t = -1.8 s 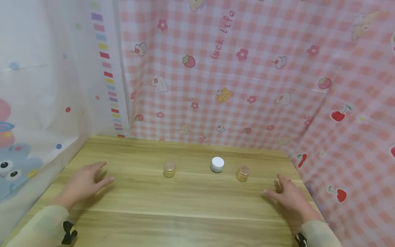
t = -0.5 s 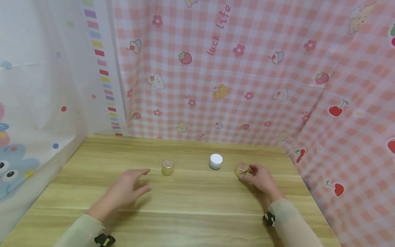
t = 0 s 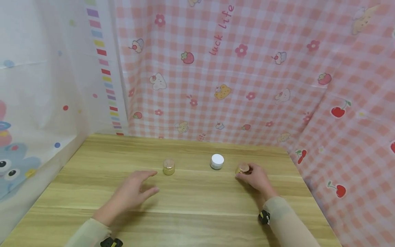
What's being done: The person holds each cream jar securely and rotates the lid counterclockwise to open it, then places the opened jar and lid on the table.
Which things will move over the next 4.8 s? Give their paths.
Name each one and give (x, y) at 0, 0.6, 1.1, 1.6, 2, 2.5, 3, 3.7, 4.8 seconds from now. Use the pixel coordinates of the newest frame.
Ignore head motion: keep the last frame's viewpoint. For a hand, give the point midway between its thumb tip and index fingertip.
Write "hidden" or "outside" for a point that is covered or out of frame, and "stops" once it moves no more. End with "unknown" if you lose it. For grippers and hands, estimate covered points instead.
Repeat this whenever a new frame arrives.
small gold cream jar: (242, 172) (241, 171) (209, 191) (204, 195) (205, 198) (206, 198) (205, 197) (206, 197) (207, 191)
shiny gold jar lid: (244, 167) (241, 166) (209, 183) (195, 193) (195, 195) (197, 196) (198, 193) (201, 194) (202, 185)
left hand: (158, 178) (165, 178) (189, 183) (201, 192) (200, 192) (200, 193) (200, 190) (202, 190) (202, 184)
right hand: (237, 170) (234, 171) (205, 188) (194, 199) (193, 200) (196, 201) (196, 196) (196, 198) (200, 186)

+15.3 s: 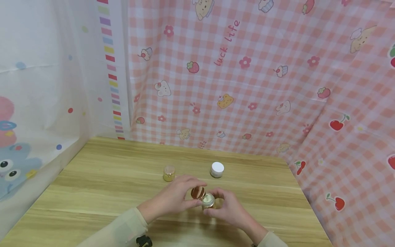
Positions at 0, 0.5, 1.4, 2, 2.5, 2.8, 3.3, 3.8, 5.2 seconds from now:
small gold cream jar: (208, 202) (225, 201) (244, 191) (248, 192) (249, 192) (248, 191) (248, 192) stops
shiny gold jar lid: (197, 193) (198, 195) (213, 194) (230, 193) (230, 192) (234, 190) (234, 186) stops
small white cream jar: (217, 174) (217, 174) (217, 174) (217, 174) (217, 174) (217, 174) (217, 174) (217, 174) (199, 185)
white jar lid: (217, 167) (217, 167) (217, 167) (217, 167) (217, 167) (217, 167) (217, 167) (217, 167) (200, 180)
left hand: (203, 190) (203, 194) (217, 192) (232, 191) (228, 191) (231, 188) (230, 196) (186, 197) (189, 182)
right hand: (204, 200) (219, 199) (240, 190) (243, 190) (243, 190) (242, 191) (243, 191) (239, 178) (195, 180)

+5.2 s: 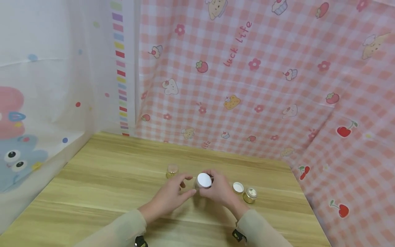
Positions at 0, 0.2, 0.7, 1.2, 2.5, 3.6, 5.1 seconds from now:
small white cream jar: (204, 185) (205, 193) (205, 202) (204, 209) (208, 209) (209, 207) (205, 209)
white jar lid: (204, 180) (204, 187) (198, 198) (197, 205) (202, 205) (204, 203) (200, 205)
left hand: (194, 182) (197, 182) (201, 195) (201, 202) (203, 202) (206, 198) (203, 201)
right hand: (199, 180) (200, 186) (196, 198) (195, 205) (195, 206) (200, 203) (197, 202)

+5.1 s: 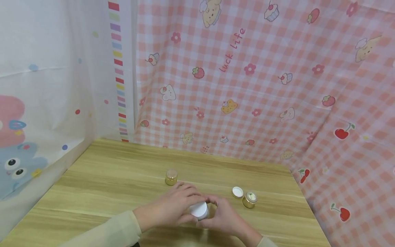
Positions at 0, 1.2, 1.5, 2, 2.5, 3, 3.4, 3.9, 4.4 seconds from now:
white jar lid: (198, 209) (199, 209) (199, 210) (199, 211) (199, 212) (199, 213) (198, 213) (195, 206) (192, 203)
right hand: (195, 207) (195, 210) (196, 210) (195, 211) (195, 212) (196, 213) (194, 214) (195, 216) (201, 214)

